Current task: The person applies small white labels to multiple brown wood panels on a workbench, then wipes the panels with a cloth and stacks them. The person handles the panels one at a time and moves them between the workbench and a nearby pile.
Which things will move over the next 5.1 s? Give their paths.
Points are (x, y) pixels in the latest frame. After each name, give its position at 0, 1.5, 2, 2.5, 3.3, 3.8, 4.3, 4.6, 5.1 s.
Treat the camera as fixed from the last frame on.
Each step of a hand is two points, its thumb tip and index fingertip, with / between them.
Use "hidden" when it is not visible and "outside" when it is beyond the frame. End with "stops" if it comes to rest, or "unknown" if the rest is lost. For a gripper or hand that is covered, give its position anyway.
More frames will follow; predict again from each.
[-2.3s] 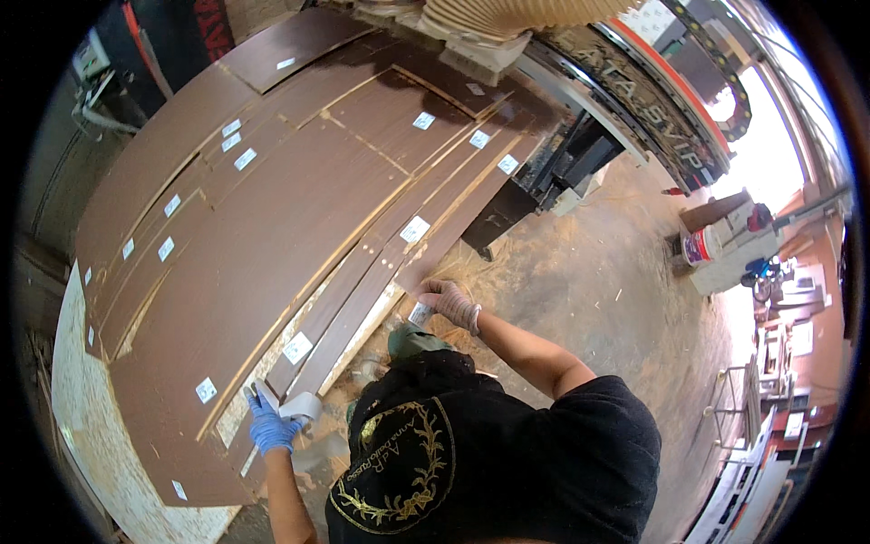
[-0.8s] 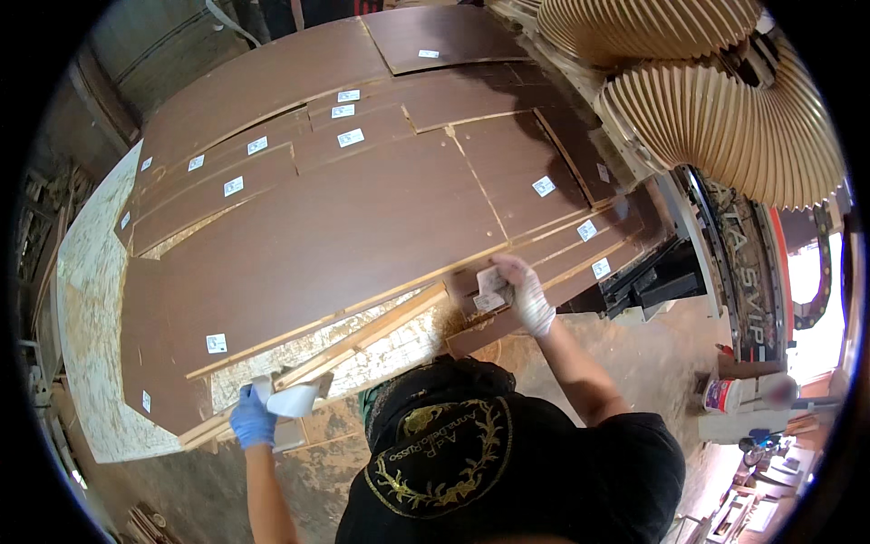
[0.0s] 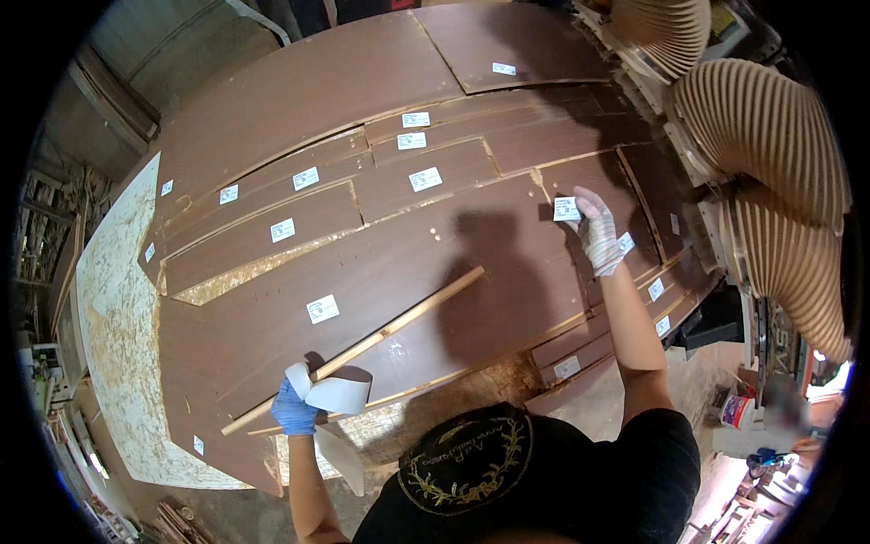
white label backing paper strip: (333, 394) (347, 369) (351, 368) (343, 367) (343, 368) (343, 367) (345, 367) stops
small white label: (567, 209) (462, 162) (460, 163) (455, 163) (453, 164) (452, 164) (453, 164) (455, 161) (414, 157)
left hand: (316, 385)/(302, 370) (325, 360)/(318, 360) (329, 358)/(322, 358) (326, 358)/(317, 363) (324, 359)/(316, 361) (321, 356)/(314, 358) (325, 359)/(316, 359) stops
right hand: (580, 201)/(576, 190) (469, 154)/(470, 144) (472, 153)/(472, 146) (470, 154)/(468, 148) (468, 155)/(466, 149) (470, 152)/(465, 149) (471, 155)/(466, 149) (470, 150)/(468, 145) (428, 145)/(426, 138)

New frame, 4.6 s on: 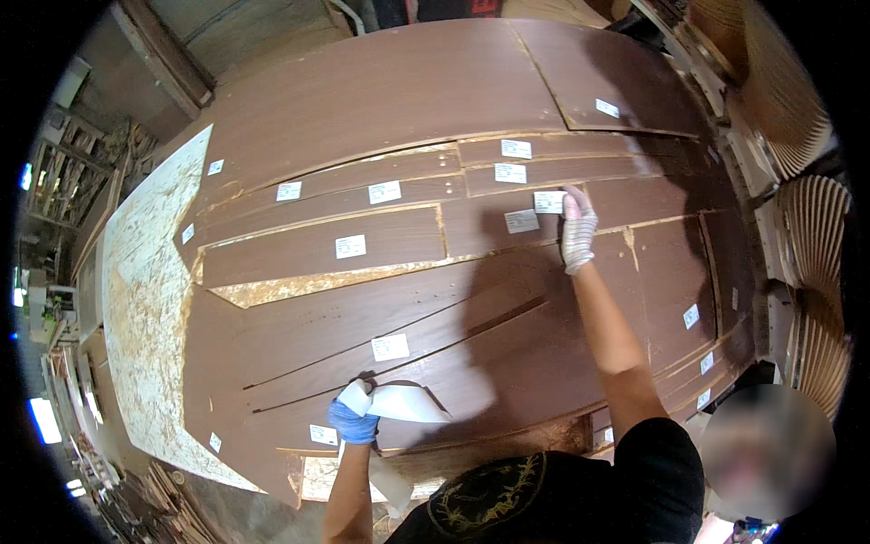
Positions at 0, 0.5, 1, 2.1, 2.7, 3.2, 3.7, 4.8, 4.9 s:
small white label: (549, 203) (505, 191) (497, 193) (540, 190) (539, 185) (527, 183) (454, 177) (361, 192) (362, 194)
right hand: (568, 194)/(565, 187) (528, 183)/(526, 173) (521, 183)/(519, 173) (555, 185)/(554, 175) (558, 179)/(551, 170) (546, 175)/(541, 166) (468, 173)/(472, 151) (366, 195)/(366, 173) (366, 195)/(364, 175)

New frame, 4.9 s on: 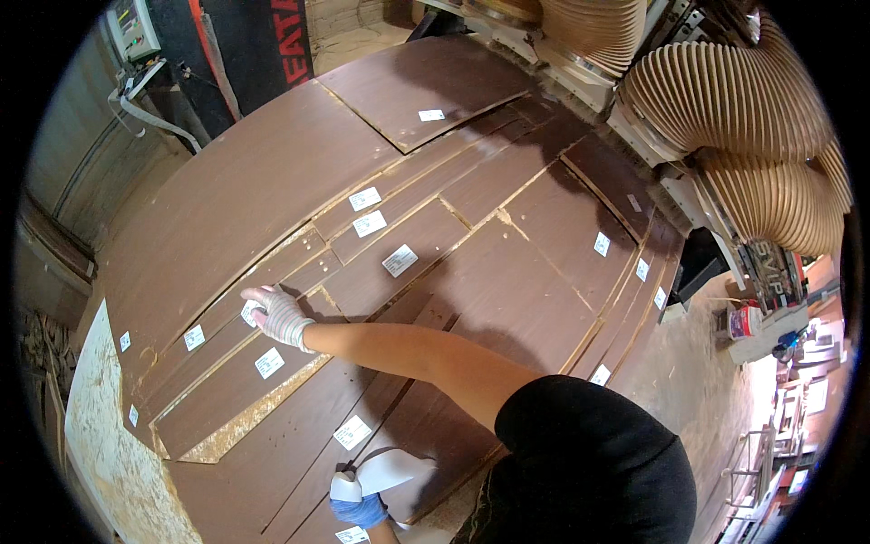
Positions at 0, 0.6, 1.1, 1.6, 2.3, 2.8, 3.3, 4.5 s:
white label backing paper strip: (383, 471) (379, 472) (387, 442) (430, 462) (436, 480) (401, 503) (430, 485) outside
small white label: (252, 313) (380, 289) (519, 289) (564, 307) (490, 189) (497, 188) stops
narrow brown wood strip: (353, 432) (353, 432) (353, 432) (353, 432) (353, 432) (353, 432) (353, 432) (459, 422)
large long brown wood panel: (385, 390) (385, 390) (385, 390) (385, 390) (385, 390) (385, 390) (399, 390) (285, 485)
left hand: (358, 470)/(347, 470) (359, 471)/(345, 469) (383, 452)/(339, 427) (426, 475)/(384, 443) (432, 493)/(398, 499) (415, 511)/(398, 522) (421, 495)/(428, 482) outside
right hand: (258, 310)/(248, 293) (389, 286)/(383, 272) (530, 278)/(526, 265) (569, 292)/(567, 279) (490, 179)/(491, 161) (435, 292)/(426, 264) (474, 397)/(438, 366) (594, 414)/(573, 386)

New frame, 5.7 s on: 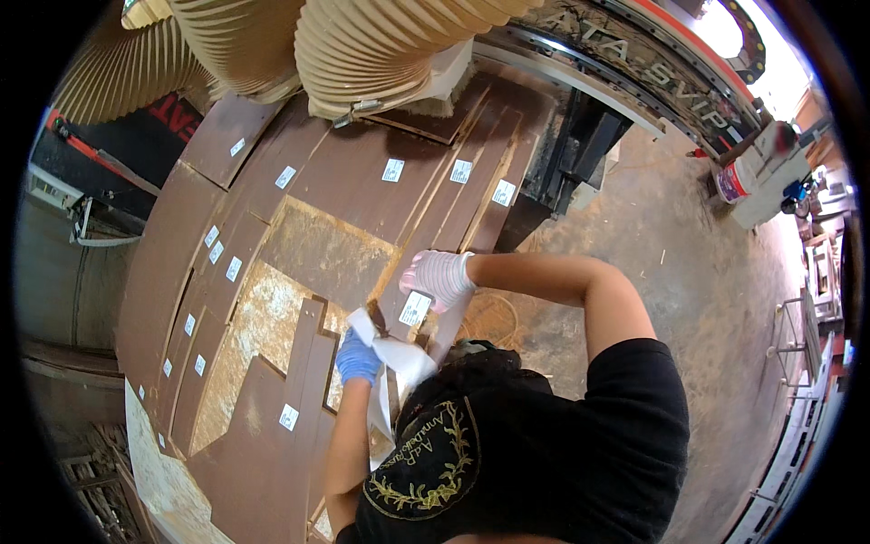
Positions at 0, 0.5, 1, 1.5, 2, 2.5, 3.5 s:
white label backing paper strip: (398, 360) (330, 375) (298, 482) (336, 433) (322, 430) (355, 475) outside
narrow brown wood strip: (288, 419) (288, 419) (288, 419) (288, 419) (303, 449) (343, 511) outside
narrow brown wood strip: (315, 428) (315, 428) (315, 428) (315, 428) (315, 428) (356, 543) outside
narrow brown wood strip: (424, 288) (450, 310) (306, 349) (272, 466) (278, 440) (312, 507) outside
left hand: (389, 351)/(357, 327) (315, 375)/(300, 365) (297, 482)/(294, 485) (343, 438)/(349, 431) (333, 425)/(342, 417) (361, 481)/(362, 472) outside
right hand: (436, 306)/(413, 292) (459, 328)/(431, 318) (329, 356)/(291, 332) (278, 464)/(253, 438) (308, 423)/(313, 421) (342, 496)/(325, 489) outside

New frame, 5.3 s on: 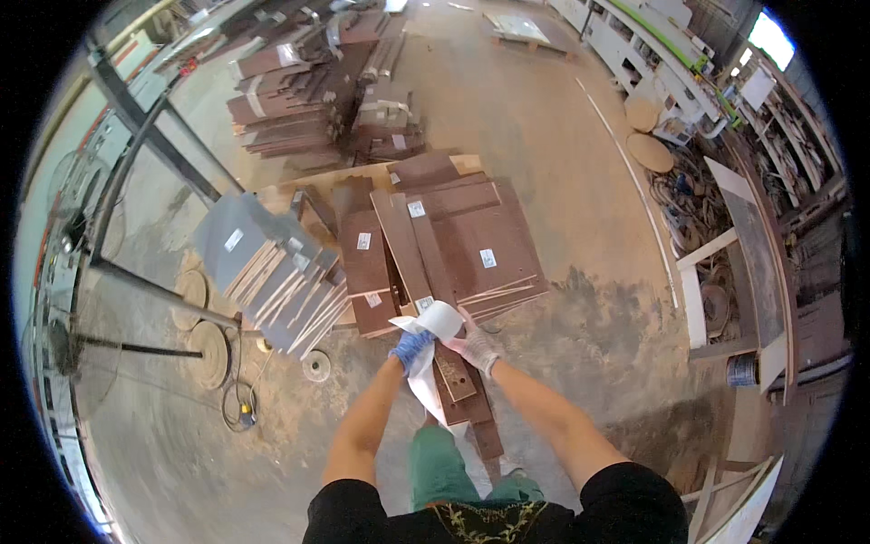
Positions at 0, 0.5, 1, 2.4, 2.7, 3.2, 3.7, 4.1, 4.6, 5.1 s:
white label backing paper strip: (435, 326) (406, 341) (577, 392) outside outside outside outside hidden hidden hidden
narrow brown wood strip: (408, 279) (397, 251) hidden hidden hidden hidden hidden hidden hidden hidden
narrow brown wood strip: (424, 306) (386, 258) hidden hidden hidden hidden hidden hidden hidden hidden
narrow brown wood strip: (438, 279) (418, 261) hidden hidden hidden hidden hidden hidden hidden hidden
left hand: (434, 330)/(434, 324) (408, 346)/(394, 349) (588, 384)/(587, 384) outside outside outside outside outside unknown
right hand: (445, 339)/(458, 308) (448, 371)/(453, 362) (547, 433)/(569, 409) outside outside unknown

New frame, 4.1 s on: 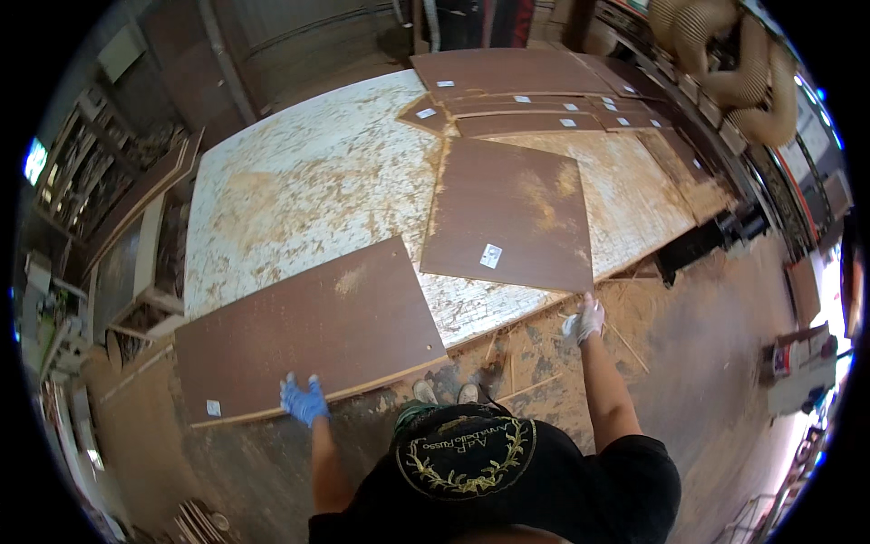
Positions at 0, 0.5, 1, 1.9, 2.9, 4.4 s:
white label backing paper strip: (574, 326) (590, 294) (589, 335) (521, 292) (548, 215) (605, 379)
squarish brown wood panel: (510, 215) (512, 209) (496, 228) (267, 309) hidden (267, 325)
wider brown wood plank: (533, 124) (533, 124) (533, 124) (533, 124) (544, 136) (564, 270)
slim brown wood slat: (533, 107) (533, 107) (533, 107) (533, 107) (538, 117) (521, 292)
slim brown wood slat: (530, 99) (530, 99) (530, 99) (530, 99) (528, 109) (523, 282)
left hand: (312, 382)/(289, 377) (455, 262)/(441, 260) (430, 271)/(425, 267) (320, 323)/(290, 314) (479, 139)/(458, 126) (540, 389)/(532, 369)
right hand: (588, 296)/(584, 296) (607, 266)/(590, 262) (580, 312)/(579, 310) (511, 256)/(510, 254) (545, 214)/(549, 208) (595, 359)/(577, 335)

